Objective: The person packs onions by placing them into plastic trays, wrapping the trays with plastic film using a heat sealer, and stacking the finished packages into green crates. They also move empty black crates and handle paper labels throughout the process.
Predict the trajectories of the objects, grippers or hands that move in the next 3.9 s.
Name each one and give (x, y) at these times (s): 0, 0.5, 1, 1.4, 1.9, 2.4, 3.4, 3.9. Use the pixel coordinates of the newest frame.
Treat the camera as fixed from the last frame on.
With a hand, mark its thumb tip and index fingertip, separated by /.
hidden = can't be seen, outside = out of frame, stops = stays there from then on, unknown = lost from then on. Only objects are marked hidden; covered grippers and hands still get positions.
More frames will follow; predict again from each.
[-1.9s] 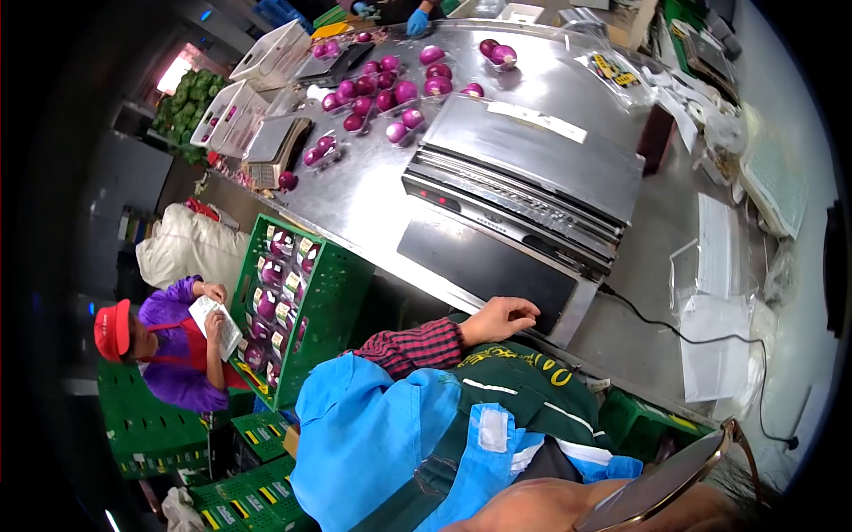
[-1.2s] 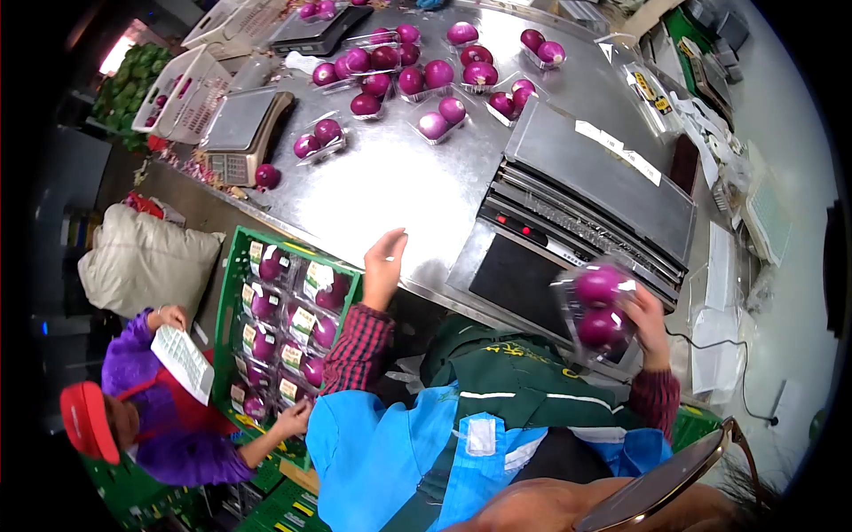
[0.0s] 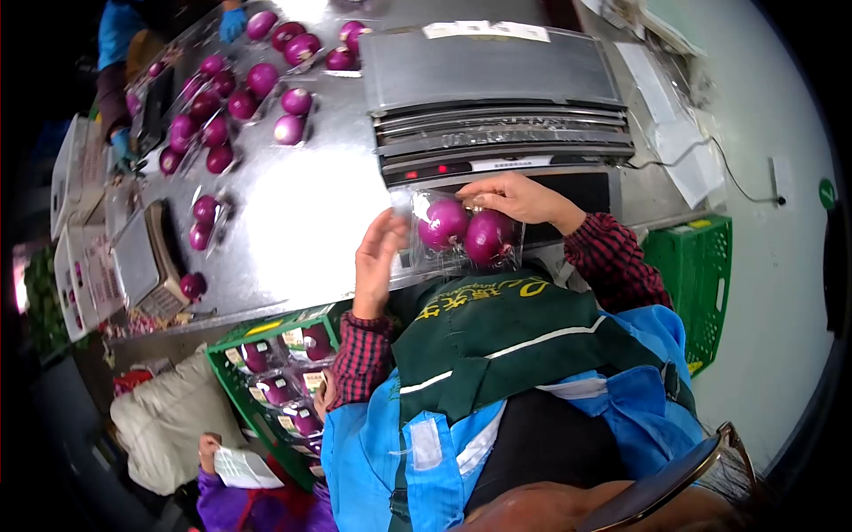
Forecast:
wrapped tray of two red onions: (466, 230) (345, 267) (350, 241) (343, 245) stops
open plastic tray of red onions: (293, 116) (293, 116) (293, 116) (293, 116) (278, 187) (225, 235) (125, 287) (125, 287)
left hand: (399, 237)/(392, 213) (318, 308)/(318, 287) (330, 263)/(305, 256) (247, 256)/(243, 249) (280, 276)/(271, 271) (201, 293)/(178, 295) (198, 285)/(181, 287) (203, 285)/(189, 283)

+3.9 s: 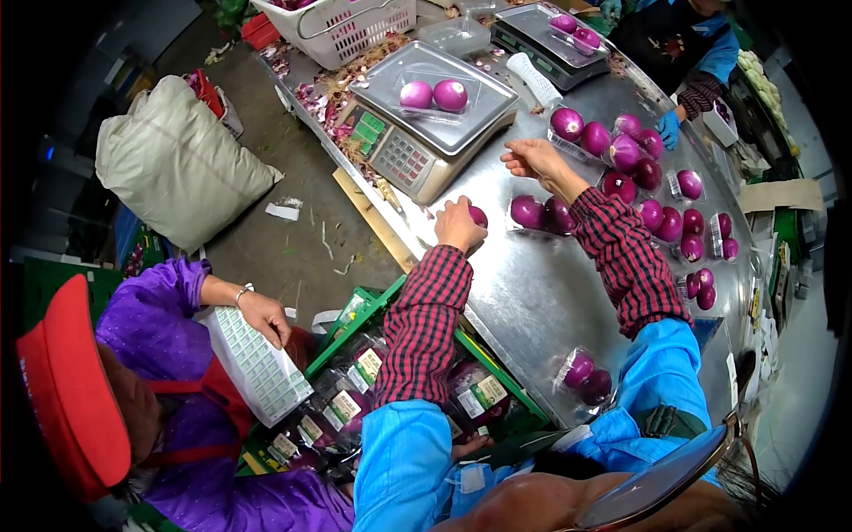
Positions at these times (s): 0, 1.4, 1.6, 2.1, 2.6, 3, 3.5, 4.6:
wrapped tray of two red onions: (586, 378) (586, 378) (586, 378) (590, 376) (589, 255) (437, 102) (436, 99) (499, 90)
open plastic tray of red onions: (433, 96) (611, 281) (597, 306) stops
single dark red onion: (474, 218) (614, 261) (615, 278) stops
left hand: (482, 235)/(467, 206) (624, 281)/(621, 248) (621, 293)/(623, 262) (574, 365)/(567, 361) (576, 240)/(551, 212) (432, 113)/(408, 96) (526, 239)/(525, 228) (448, 101)/(436, 96)
right hand: (509, 143)/(507, 153) (638, 291)/(636, 287) (637, 309)/(640, 299) (618, 379)/(612, 368) (629, 279)/(619, 265) (480, 105)/(480, 96) (540, 183)/(536, 179) (542, 108)/(549, 85)

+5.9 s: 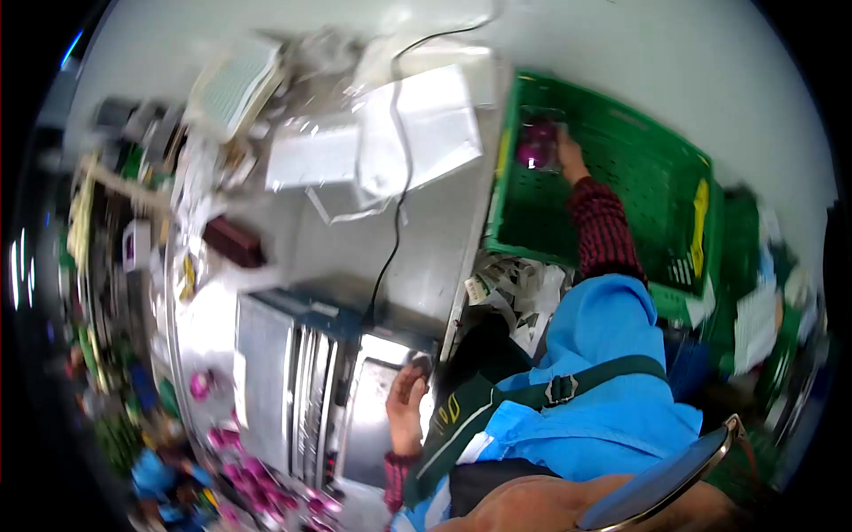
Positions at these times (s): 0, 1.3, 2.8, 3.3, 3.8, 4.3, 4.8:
open plastic tray of red onions: hidden (324, 496) (263, 436) (264, 433) (286, 491) hidden hidden
single dark red onion: (313, 508) (313, 508) (239, 433) (250, 431) hidden hidden hidden
left hand: (420, 382)/(413, 367) (333, 510)/(336, 503) (275, 435)/(260, 435) (280, 436)/(267, 439) (405, 505)/(399, 500) (564, 531)/(557, 526) (648, 524)/(644, 522)
right hand: (551, 137)/(554, 136) (303, 482)/(300, 478) (241, 429)/(221, 425) (249, 418)/(235, 420) (304, 510)/(291, 509) outside outside

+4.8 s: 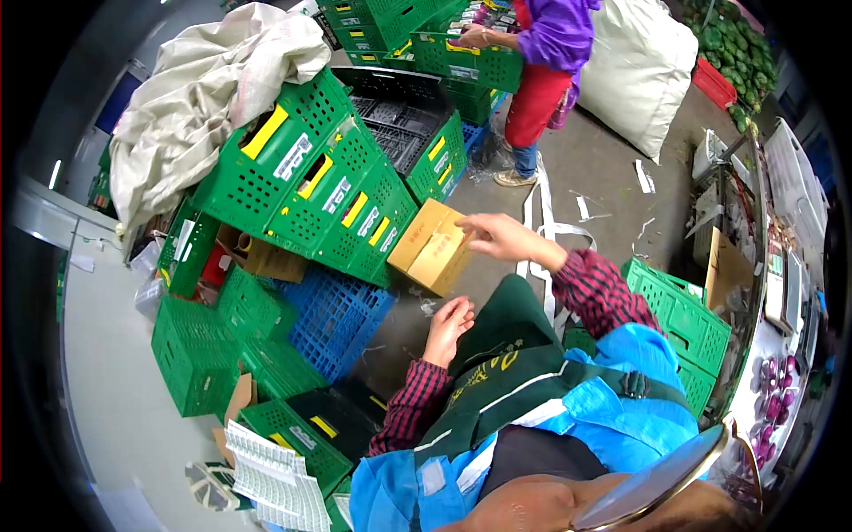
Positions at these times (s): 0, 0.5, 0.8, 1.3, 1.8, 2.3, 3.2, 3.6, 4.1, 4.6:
black folding crate: (397, 120) (376, 111) (379, 133) (402, 125) (496, 190) (517, 238) (472, 279) (474, 261) stops
left hand: (463, 304)/(467, 300) (408, 168)/(412, 172) (399, 171)/(404, 176) (420, 173)/(419, 176) (471, 267)/(471, 269) (485, 295)/(492, 305) (477, 313)/(488, 316) (478, 303)/(490, 306) (471, 297)/(482, 299) (463, 304)/(473, 308)
right hand: (472, 247)/(462, 225) (403, 80)/(401, 62) (401, 84)/(396, 81) (423, 64)/(414, 59) (527, 127)/(522, 121) (523, 163)/(528, 164) (465, 235)/(463, 235) (523, 229)/(495, 227) (517, 234)/(495, 227) (506, 225)/(494, 222)

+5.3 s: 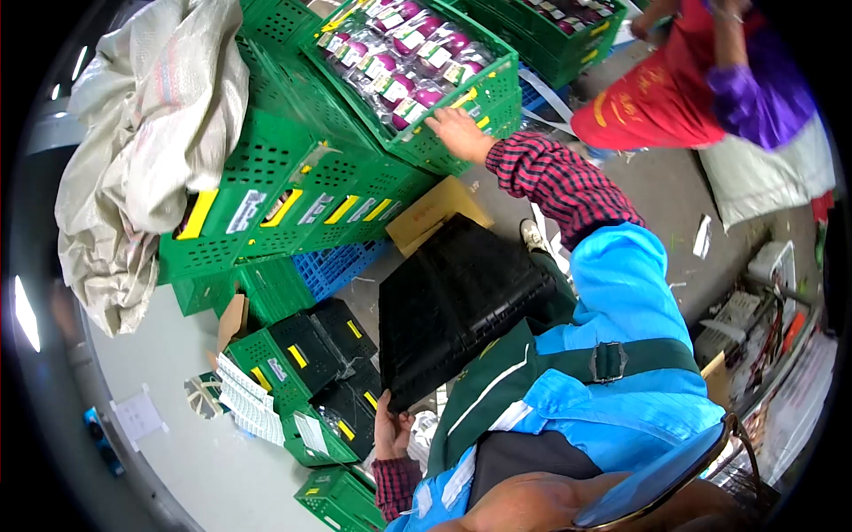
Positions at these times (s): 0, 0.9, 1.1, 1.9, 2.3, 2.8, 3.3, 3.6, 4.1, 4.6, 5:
black folding crate: (455, 309) (448, 258) (447, 265) (472, 278) (468, 289) (482, 351) (564, 362) (567, 280) (431, 43) (408, 48) (409, 55)
left hand: (386, 392)/(395, 396) (380, 366)/(393, 372) (377, 360)/(390, 365) (394, 363)/(409, 364) (389, 377)/(412, 376) (369, 387)/(384, 383) (407, 377)/(431, 367) (407, 361)/(418, 326) (400, 207)/(403, 188) (389, 159)/(400, 157) (394, 165)/(414, 164)
right hand: (442, 132)/(432, 124) (453, 92)/(451, 92) (454, 93)/(454, 91) (575, 22)/(576, 18) (518, 198)/(524, 203) (556, 320)/(550, 319) (643, 391)/(647, 355) (658, 355)/(673, 305) (564, 56)/(547, 20) (501, 47)/(499, 26) (529, 115)/(543, 100)

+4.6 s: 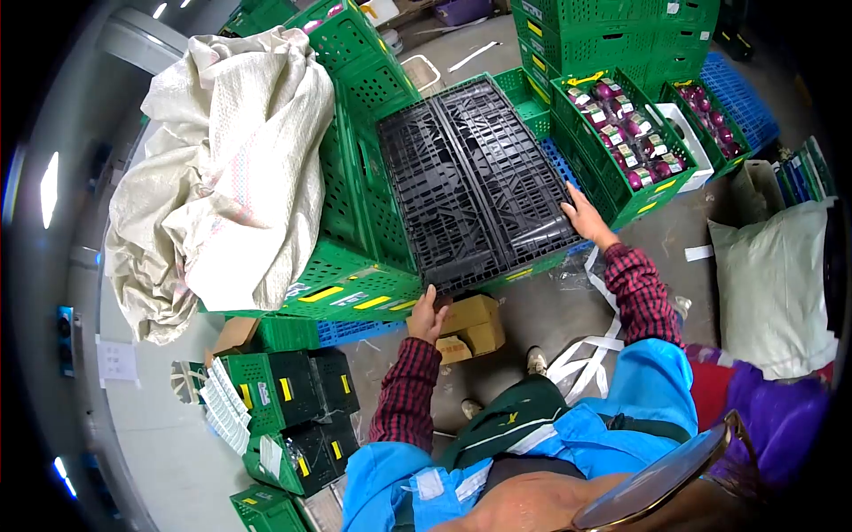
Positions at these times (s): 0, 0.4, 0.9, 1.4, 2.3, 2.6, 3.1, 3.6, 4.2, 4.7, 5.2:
black folding crate: (479, 184) (477, 191) (473, 191) (478, 178) (495, 198) hidden hidden hidden hidden hidden hidden
left hand: (429, 287)/(439, 286) (432, 294)/(449, 294) (429, 290)/(445, 287) (427, 266)/(438, 264) (460, 276)/(444, 254) (480, 368)/(478, 348) outside outside outside outside outside
right hand: (563, 207)/(568, 182) (563, 282)/(581, 268) (556, 230)/(575, 232) (556, 225)/(587, 215) (476, 501)/(483, 498) outside outside unknown

